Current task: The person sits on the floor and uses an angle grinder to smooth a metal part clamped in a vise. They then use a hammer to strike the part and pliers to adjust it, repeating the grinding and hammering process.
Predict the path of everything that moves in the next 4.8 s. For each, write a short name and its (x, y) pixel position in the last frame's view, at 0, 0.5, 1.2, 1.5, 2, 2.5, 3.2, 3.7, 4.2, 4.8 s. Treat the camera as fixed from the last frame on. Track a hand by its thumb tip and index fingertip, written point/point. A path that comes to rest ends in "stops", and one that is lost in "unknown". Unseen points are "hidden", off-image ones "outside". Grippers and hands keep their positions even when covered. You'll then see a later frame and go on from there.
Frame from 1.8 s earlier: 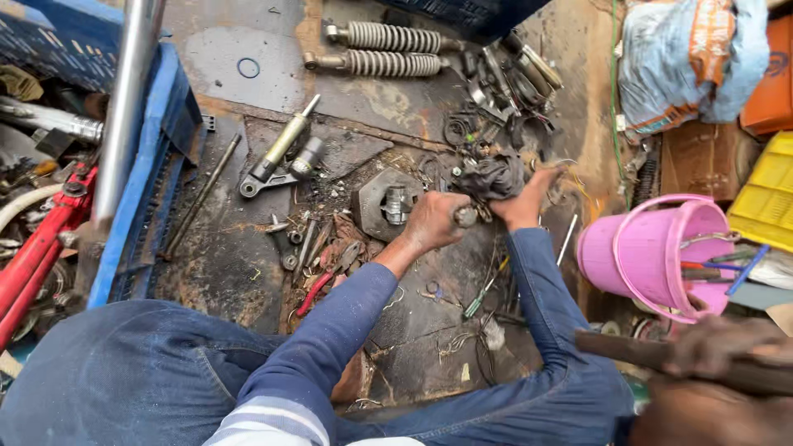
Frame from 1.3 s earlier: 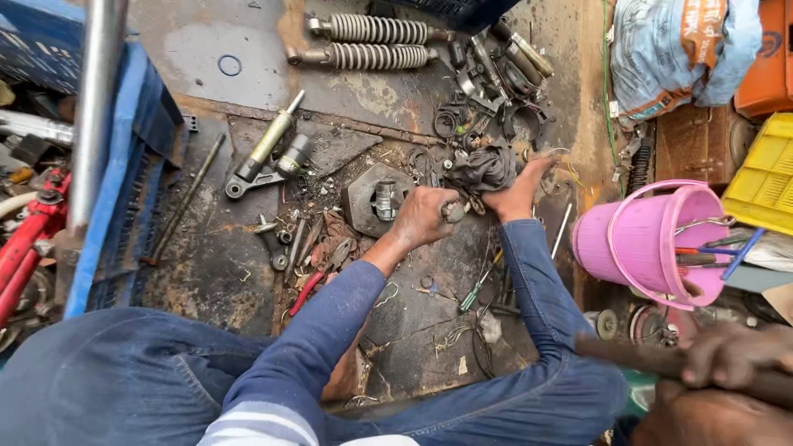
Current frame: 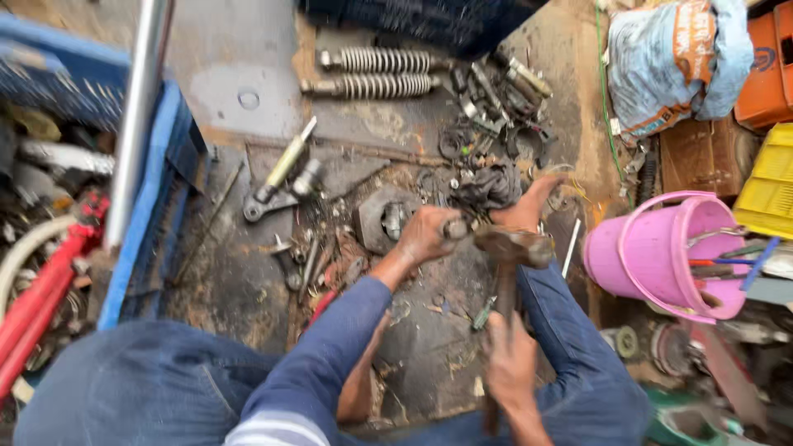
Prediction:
short sledge hammer: (506, 295) (577, 300) (541, 282) (554, 282) (556, 280) (560, 276) (566, 276) (553, 270) (480, 294) (504, 256)
steel chisel with mushroomed head: (455, 229) (415, 179) (411, 185) (408, 182) (416, 184) (481, 225) (481, 223) (409, 166) (330, 191) (320, 182)
left hand: (458, 227)/(456, 211) (435, 187)/(423, 192) (435, 192)/(422, 199) (434, 188)/(416, 194) (441, 189)/(433, 177) (478, 229)/(481, 214) (482, 224)/(478, 221) (431, 163)/(423, 176) (389, 185)/(349, 209) (389, 178)/(352, 210)
right hand: (495, 310)/(487, 319) (559, 324)/(529, 326) (487, 299)/(481, 317) (484, 300)/(481, 318) (484, 298)/(479, 315) (505, 296)/(497, 312) (522, 302)/(501, 312) (473, 275)/(468, 290) (428, 293)/(439, 307) (394, 223)/(425, 208)

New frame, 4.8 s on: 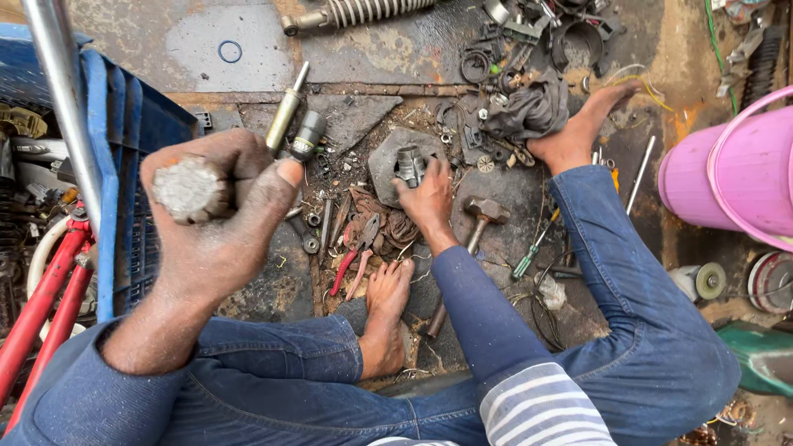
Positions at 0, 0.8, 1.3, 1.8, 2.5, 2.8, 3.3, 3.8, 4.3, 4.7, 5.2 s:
steel chisel with mushroomed head: (192, 190) (202, 186) (211, 190) (215, 190) (216, 192) (216, 193) (211, 193) (219, 188) (224, 193) (217, 192) (225, 196)
silver cylindrical metal part: (410, 166) (414, 167) (419, 169) (418, 174) (415, 185) (415, 196) (418, 198) (420, 196) (416, 181) (418, 172) (416, 172)
left hand: (293, 164)/(254, 212) (303, 163)/(264, 211) (312, 168)/(262, 216) (316, 170)/(268, 216) (315, 171)/(270, 214) (313, 171)/(273, 216) (313, 168)/(268, 217) (317, 168)/(275, 211) (318, 173)/(260, 217) stops
right hand: (396, 183)/(431, 160) (413, 194)/(441, 175) (412, 184)/(440, 158) (414, 194)/(433, 167) (437, 200)/(443, 175) (443, 210)/(443, 195) (449, 210)/(448, 211) (429, 194)/(444, 176) (408, 202)/(424, 151) (436, 196)/(452, 160) (409, 185)/(427, 145)

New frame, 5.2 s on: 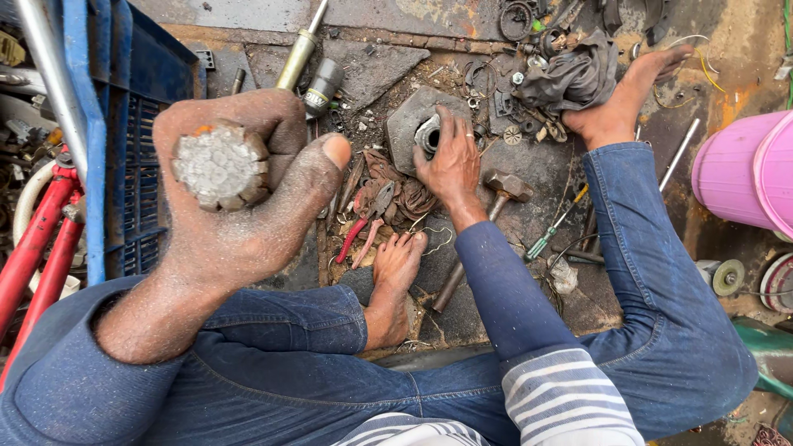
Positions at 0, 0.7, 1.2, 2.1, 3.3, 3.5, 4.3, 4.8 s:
steel chisel with mushroomed head: (221, 165) (215, 168) (223, 165) (221, 159) (237, 168) (234, 168) (337, 135) (354, 162)
silver cylindrical metal part: (429, 136) (441, 162) (444, 165) (412, 172) stops
left hand: (333, 146)/(263, 196) (330, 147)/(264, 200) (338, 147)/(278, 196) (333, 141)/(270, 192) (337, 143)/(305, 162) (335, 139)/(308, 161) (378, 141)/(355, 162) (308, 122)/(338, 136)
right hand: (420, 150)/(443, 106) (429, 181)/(467, 150) (460, 167)/(466, 169) (450, 179)/(470, 177) (413, 201)/(456, 173) (413, 203)/(457, 169) (407, 177)/(462, 148) (386, 225)/(377, 200)

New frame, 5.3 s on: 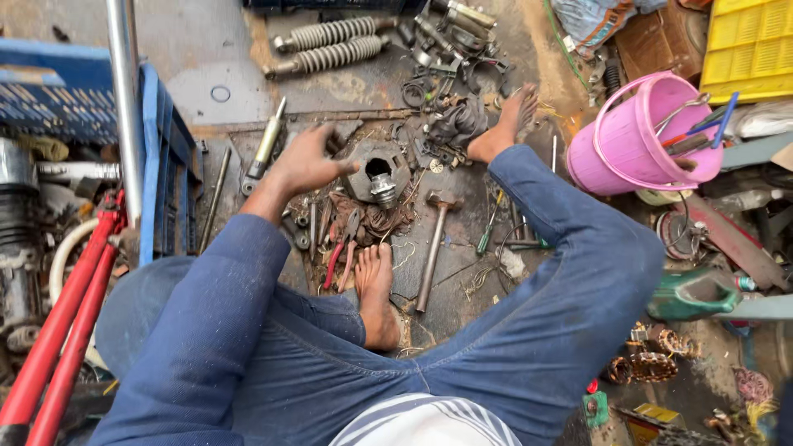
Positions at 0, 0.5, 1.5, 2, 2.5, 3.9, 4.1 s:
silver cylindrical metal part: (383, 190) (383, 190) (383, 190) (383, 190) (383, 190) (415, 144) (414, 145)
red-handled pliers: (343, 247) (343, 247) (343, 247) (356, 190) (352, 198) (377, 190) (376, 187)
left hand: (355, 167)/(341, 141) (337, 177)/(315, 146) (368, 207)/(352, 186) (362, 201)/(359, 198) (349, 209)/(360, 205) (388, 200)/(375, 195) (382, 200)/(372, 194)
right hand: (675, 98)/(664, 94) (618, 169)/(613, 175) (433, 183)/(439, 169) (425, 175)/(434, 153) (427, 182)/(439, 164) (407, 214)/(412, 205) (407, 205)/(414, 195)

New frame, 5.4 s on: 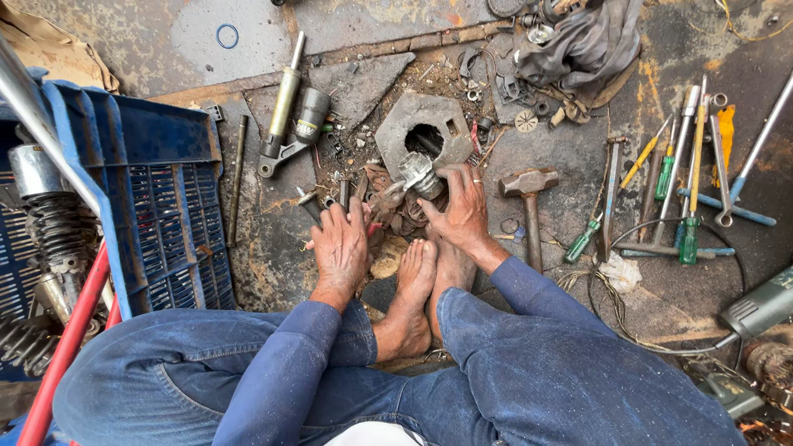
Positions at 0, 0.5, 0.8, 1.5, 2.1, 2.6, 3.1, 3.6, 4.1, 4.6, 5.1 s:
silver cylindrical metal part: (421, 175) (420, 172) (420, 171) (405, 158) (412, 141) (427, 147) stops
red-handled pliers: (377, 212) (378, 210) (376, 208) (359, 192) (374, 183) stops
left hand: (367, 230)/(353, 200) (362, 234)/(351, 204) (366, 225)/(348, 198) (348, 219)/(337, 198) (372, 199)/(347, 188) (376, 203)/(356, 187) (370, 203)/(354, 175) (369, 203)/(351, 178) (370, 203)/(351, 174) (356, 205)/(351, 182) (353, 202)/(349, 186)
right hand: (422, 203)/(441, 173) (422, 204)/(440, 169) (428, 208)/(455, 168) (459, 200)/(472, 206) (464, 205)/(468, 200) (448, 212)/(456, 201) (433, 212)/(446, 192) (433, 211)/(446, 191) (434, 213)/(449, 193) (436, 215)/(450, 195) (446, 213)/(459, 192)

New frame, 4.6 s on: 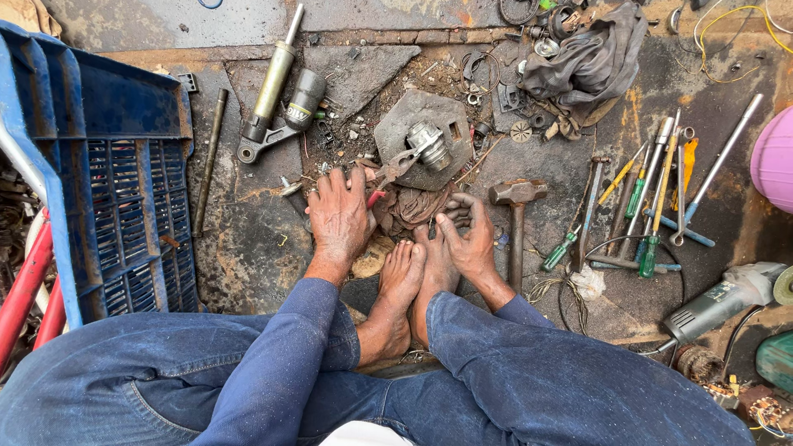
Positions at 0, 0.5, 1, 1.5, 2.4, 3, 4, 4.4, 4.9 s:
silver cylindrical metal part: (429, 145) (428, 142) (376, 135) (371, 135) (474, 116) (478, 146) (419, 144) (426, 165) (428, 169)
red-handled pliers: (379, 182) (378, 179) (333, 183) (325, 180) (451, 208) (472, 228) (379, 196) (384, 204) (386, 204)
angle grinder: (725, 299) (725, 299) (725, 299) (734, 270) (670, 182) (697, 177) (561, 191) (528, 206) (503, 198)
left hand: (355, 199)/(353, 174) (353, 195)/(351, 179) (333, 212)/(326, 174) (326, 209)/(311, 173) (486, 220)/(467, 207) (510, 237)/(486, 220) (372, 223)/(356, 199) (371, 232)/(357, 203) (365, 224)/(357, 194)
right hand: (438, 218)/(452, 198) (449, 216)/(463, 197) (577, 271)/(593, 260) (683, 262)/(684, 276) (581, 183)/(582, 162) (696, 192)/(588, 149) (533, 213)/(533, 196) (514, 229)/(534, 187) (493, 213)/(526, 162)

